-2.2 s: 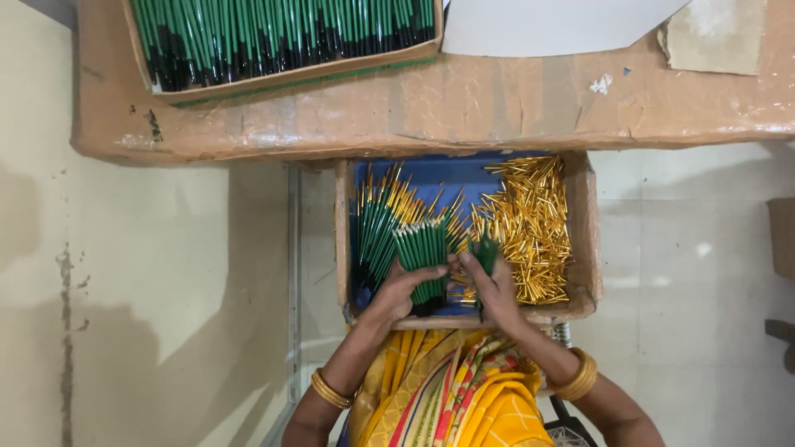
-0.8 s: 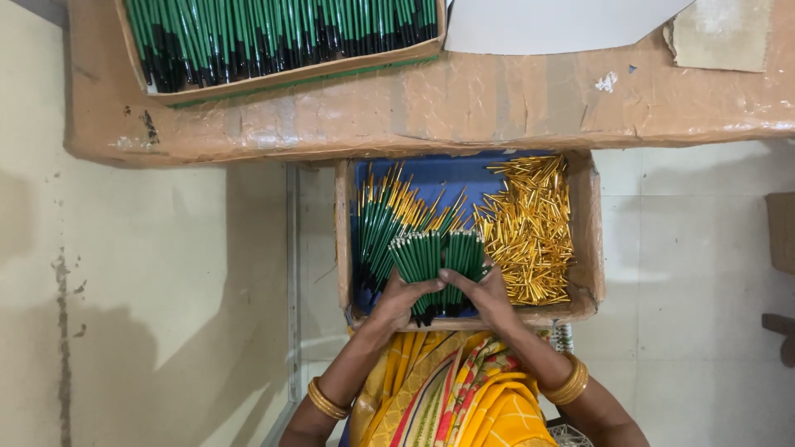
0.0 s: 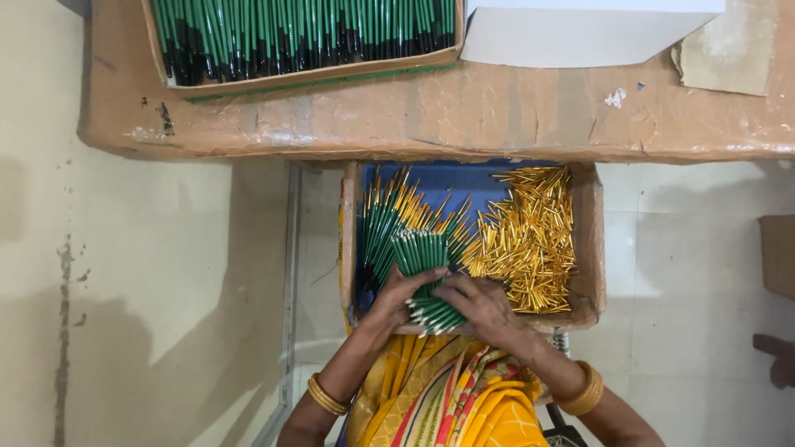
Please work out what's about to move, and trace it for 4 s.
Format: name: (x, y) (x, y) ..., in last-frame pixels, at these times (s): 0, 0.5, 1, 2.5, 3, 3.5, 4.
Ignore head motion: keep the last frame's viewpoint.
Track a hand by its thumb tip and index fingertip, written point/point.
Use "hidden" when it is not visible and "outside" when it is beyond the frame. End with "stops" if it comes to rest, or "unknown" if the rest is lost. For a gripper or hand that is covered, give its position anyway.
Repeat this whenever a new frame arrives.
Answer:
bundle of green brush handles: (427, 273) (438, 262) (429, 272) (434, 269) (444, 263) (455, 261) (496, 237)
left hand: (438, 273)/(438, 262) (441, 284)/(441, 258) (433, 282)/(440, 253) (435, 292)/(448, 256) (441, 277)/(455, 245) (452, 265)/(454, 255) (475, 238)/(475, 205)
right hand: (445, 313)/(436, 290) (449, 269)/(454, 269) (445, 306)/(446, 279) (454, 279)/(453, 259) (467, 265)/(466, 257) (450, 285)/(455, 263) (478, 252)/(473, 236)

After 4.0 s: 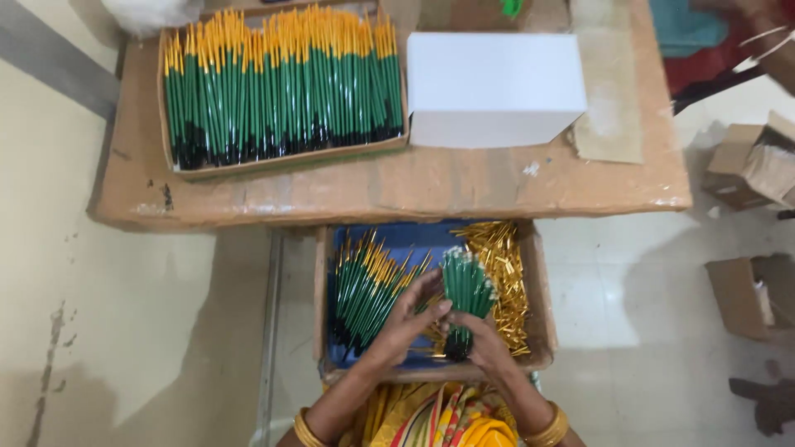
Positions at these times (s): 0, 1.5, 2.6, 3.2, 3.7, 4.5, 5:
bundle of green brush handles: (465, 300) (483, 172) (586, 188) (709, 216) (566, 186) (613, 100) (516, 63)
white cardboard box: (494, 88) (494, 88) (494, 88) (494, 88) (518, 106) outside outside
left hand: (443, 301)/(443, 273) (523, 194)/(530, 129) (497, 151)/(496, 113) (507, 191)/(530, 146) (461, 143)/(461, 53) (314, 69)/(347, 31) (258, 68)/(285, 33)
right hand: (452, 316)/(447, 302) (466, 219)/(470, 182) (630, 147)/(635, 156) (792, 191)/(777, 212) (551, 164)/(566, 171) (612, 74)/(633, 81) (500, 45)/(520, 49)

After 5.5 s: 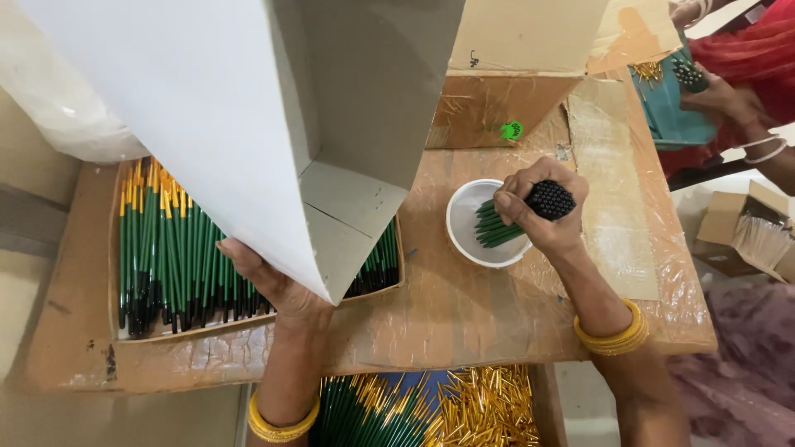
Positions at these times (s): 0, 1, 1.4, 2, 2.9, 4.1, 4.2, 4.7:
bundle of green brush handles: (522, 212) (702, 210) (661, 227) (667, 184) (538, 418) (376, 433) (370, 428) (359, 435)
white cardboard box: (273, 118) (495, 174) (492, 199) (458, 235) stops
left hand: (229, 250)/(263, 186) (427, 244)/(395, 162) (450, 247)/(433, 171) (610, 346)/(601, 276) outside/(514, 423) outside/(355, 428) outside/(349, 428) outside/(388, 441)
right hand: (502, 194)/(523, 197) (722, 164)/(738, 179) (650, 199)/(669, 209) (671, 137)/(686, 152) outside (447, 369)/(452, 372) (446, 370)/(449, 368) (444, 373)/(448, 366)

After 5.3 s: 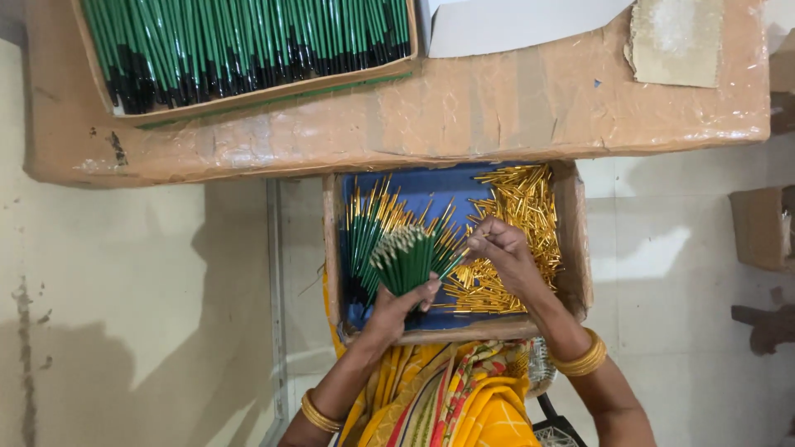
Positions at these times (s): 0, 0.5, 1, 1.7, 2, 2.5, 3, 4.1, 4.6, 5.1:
bundle of green brush handles: (406, 267) (394, 272) (395, 263) (398, 282) (384, 265) (391, 263) (419, 293) (404, 273) (390, 275) (393, 267)
left hand: (434, 285)/(433, 277) (418, 290)/(413, 284) (428, 281)/(428, 279) (414, 291)/(405, 276) (415, 282)/(410, 271) (422, 281)/(422, 278) (420, 297)/(418, 274) (432, 285)/(428, 280) (409, 292)/(405, 286) (421, 285)/(421, 280)
right hand: (473, 238)/(474, 241) (481, 204)/(479, 192) (478, 225)/(472, 227) (476, 191)/(481, 189) (479, 190)/(483, 184) (468, 231)/(463, 235) (462, 242)/(457, 249) (459, 245)/(454, 250) (490, 203)/(490, 195) (472, 234)/(465, 235)

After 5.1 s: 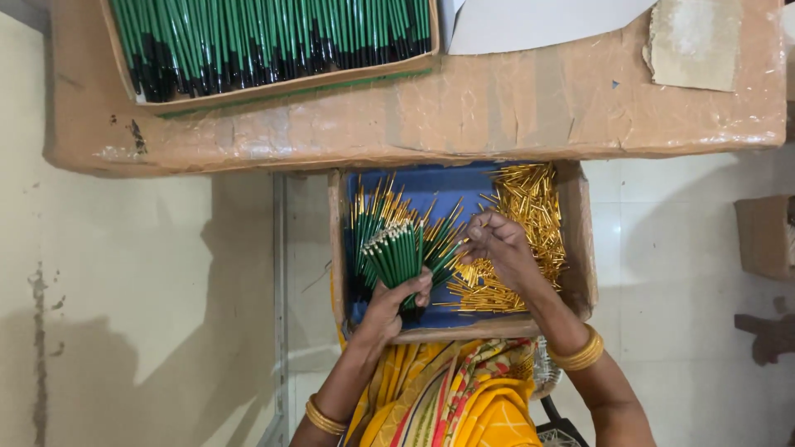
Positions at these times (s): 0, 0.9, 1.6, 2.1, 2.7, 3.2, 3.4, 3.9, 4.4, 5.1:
bundle of green brush handles: (397, 261) (388, 270) (420, 286) (384, 268) (411, 275) (386, 267) (380, 264) (400, 256) (416, 284) (394, 264)
left hand: (425, 279)/(425, 274) (414, 288)/(412, 272) (422, 297)/(417, 284) (413, 280)/(411, 275) (435, 285)/(429, 275) (406, 279)/(401, 275) (403, 277)/(399, 273) (427, 272)/(428, 267) (412, 297)/(407, 273) (424, 279)/(424, 270)
right hand: (476, 229)/(469, 230) (481, 195)/(485, 197) (461, 246)/(460, 252) (484, 196)/(492, 194) (462, 240)/(458, 246) (498, 196)/(497, 194) (495, 190)/(496, 181) (479, 224)/(474, 226) (458, 225)/(464, 228) (470, 228)/(466, 229)

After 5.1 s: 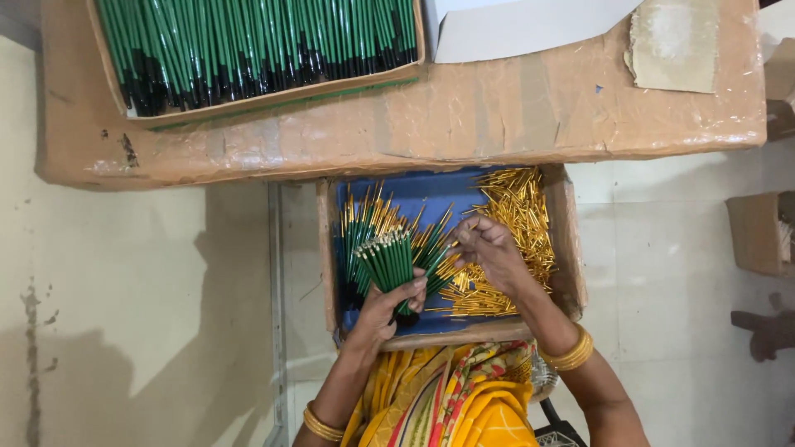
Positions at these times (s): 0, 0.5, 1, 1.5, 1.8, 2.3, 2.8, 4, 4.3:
bundle of green brush handles: (390, 268) (417, 291) (377, 278) (396, 270) (413, 286) (381, 272) stops
left hand: (420, 282)/(421, 274) (415, 304)/(414, 287) (405, 287)/(401, 268) (427, 284)/(428, 273) (414, 292)/(406, 274) (411, 283)/(410, 272) (419, 283)/(422, 275) stops
right hand: (464, 230)/(460, 232) (452, 249)/(454, 255) (471, 209)/(471, 204) (464, 237)/(462, 242) (471, 235)/(467, 237) (469, 216)/(469, 214) (463, 234)/(462, 237) (464, 226)/(460, 227) (454, 237)/(455, 239)

